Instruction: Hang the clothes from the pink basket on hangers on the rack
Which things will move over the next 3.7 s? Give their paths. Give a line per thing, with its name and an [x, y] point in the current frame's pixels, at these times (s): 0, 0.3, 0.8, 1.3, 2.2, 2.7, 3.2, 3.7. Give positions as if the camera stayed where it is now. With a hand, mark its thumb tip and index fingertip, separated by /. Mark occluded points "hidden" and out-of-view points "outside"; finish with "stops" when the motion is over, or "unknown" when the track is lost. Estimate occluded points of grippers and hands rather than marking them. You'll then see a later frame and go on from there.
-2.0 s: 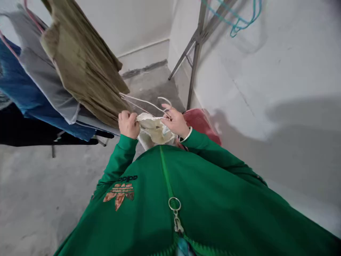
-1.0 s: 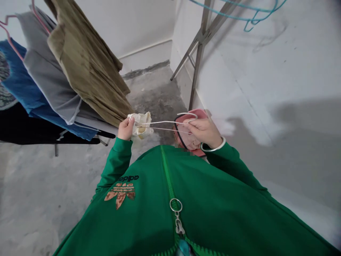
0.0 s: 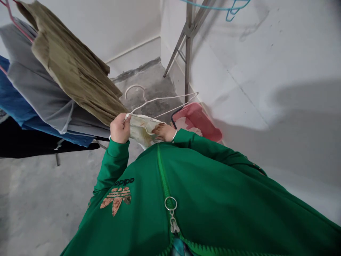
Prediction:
cream lace garment: [144, 130] [142, 127] [142, 130] [145, 132] [141, 105] [154, 97] [152, 97] [175, 115]
pale pink wire hanger: [147, 103] [131, 107] [118, 108] [130, 118] [122, 63] [135, 56] [144, 53] [152, 59]
left hand: [129, 115]/[131, 118] [117, 118]/[117, 120] [106, 123]/[107, 123] [114, 128]/[115, 128] [100, 91]/[101, 89] [119, 95]/[107, 83] [110, 77]/[109, 82] [116, 91]/[114, 86]
right hand: [154, 139]/[153, 134] [167, 120]/[168, 119] [169, 113]/[170, 112] [173, 110]/[170, 110] [168, 65]/[166, 65] [183, 52]/[184, 52] [189, 72]/[189, 72] [204, 85]/[206, 90]

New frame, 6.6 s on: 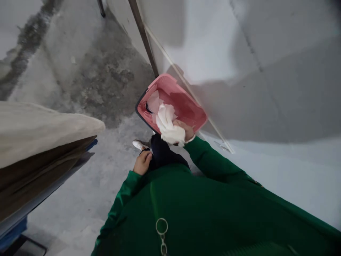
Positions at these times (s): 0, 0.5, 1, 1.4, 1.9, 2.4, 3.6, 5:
white ribbed garment: [169, 126] [106, 153] [91, 182] [78, 202] [45, 231] [40, 208] [75, 205] [79, 221]
left hand: [152, 153]/[153, 154] [99, 184]/[96, 161] [70, 238]/[59, 214] outside/[36, 235] outside outside outside unknown
right hand: [176, 122]/[175, 128] [133, 210]/[129, 188] unknown

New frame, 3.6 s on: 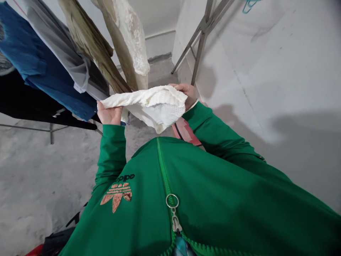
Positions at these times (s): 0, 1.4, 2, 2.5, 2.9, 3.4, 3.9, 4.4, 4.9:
white ribbed garment: [152, 105] [134, 123] [134, 116] [165, 116] [162, 114] [166, 115] [162, 122] [159, 129] [156, 128]
left hand: [95, 96]/[112, 91] [117, 90]/[120, 96] [100, 89]/[104, 95] [157, 109]/[160, 103] [139, 103]/[144, 101] [139, 110]/[139, 109] unknown
right hand: [171, 86]/[173, 91] [149, 139]/[145, 132] [148, 110]/[148, 113] [160, 108]/[160, 110] [178, 109]/[177, 110] [178, 110]/[175, 111] outside outside outside

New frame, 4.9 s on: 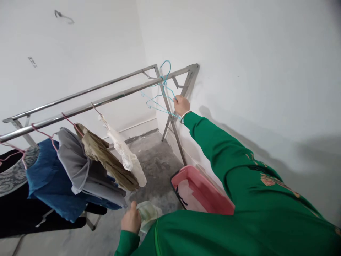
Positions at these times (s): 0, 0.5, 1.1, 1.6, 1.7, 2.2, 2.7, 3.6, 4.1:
white ribbed garment: [149, 215] [130, 204] [137, 200] [144, 204] [144, 204] [139, 202] [136, 208] [140, 195] [140, 199]
blue wire hanger: [164, 82] [181, 167] [147, 190] [149, 191] [146, 190] [142, 179] [136, 185] [128, 188] [137, 180]
left hand: [135, 212]/[136, 205] [119, 197]/[121, 192] [128, 192]/[130, 188] [138, 197]/[140, 195] [137, 196]/[139, 196] [132, 191]/[133, 193] [126, 197]/[127, 200] [118, 198]/[118, 200] [124, 197]/[123, 197]
right hand: [174, 100]/[174, 102] [180, 165]/[176, 164] [154, 195]/[152, 199] [146, 193]/[146, 197] [146, 188]/[146, 188] [148, 203]/[139, 201] [149, 205]/[142, 204] [161, 186]/[157, 178] [156, 180]/[155, 180]

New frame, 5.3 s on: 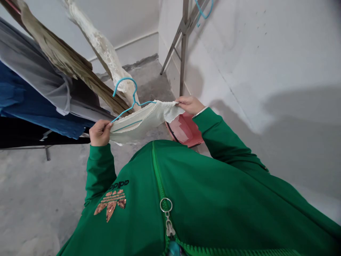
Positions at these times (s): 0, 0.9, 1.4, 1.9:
white ribbed garment: [143, 122] [151, 124] [171, 119] [179, 80]
blue wire hanger: [135, 104] [161, 97] [203, 73] outside
left hand: [111, 123]/[111, 127] [116, 123]/[115, 125] [123, 129]/[121, 126] [138, 134]/[140, 135]
right hand: [176, 105]/[172, 107] [181, 107]/[177, 108] [210, 100]/[206, 102] [183, 57]/[186, 69]

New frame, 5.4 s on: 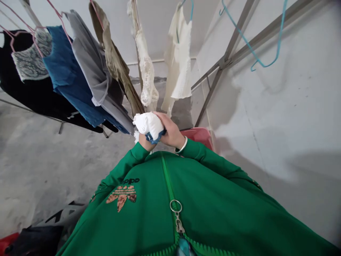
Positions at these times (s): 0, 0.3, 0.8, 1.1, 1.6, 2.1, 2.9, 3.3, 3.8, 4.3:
blue wire hanger: [258, 28] [258, 28] [258, 28] [258, 28] [258, 28] [258, 28] [258, 28] outside [225, 156] [158, 138]
white garment with blue trim: [149, 127] [158, 131] [150, 125] [164, 118] [170, 111] [156, 139] [151, 149] [148, 151] [146, 150] [137, 135]
left hand: [164, 133]/[159, 123] [158, 136]/[153, 121] [129, 116]/[129, 113] [135, 121]/[132, 121] [153, 128]/[155, 124] [130, 129]/[126, 124] [151, 138]/[152, 141] [141, 140]/[144, 143] [144, 134]/[146, 139] [134, 122]/[135, 124]
right hand: [152, 136]/[153, 114] [168, 117]/[160, 119] [174, 111]/[166, 113] [176, 99]/[164, 99] [181, 105]/[174, 93] [182, 126]/[182, 116] [283, 36]/[309, 20] [249, 70]/[242, 75] [205, 143]/[199, 139] [166, 141]/[162, 141]

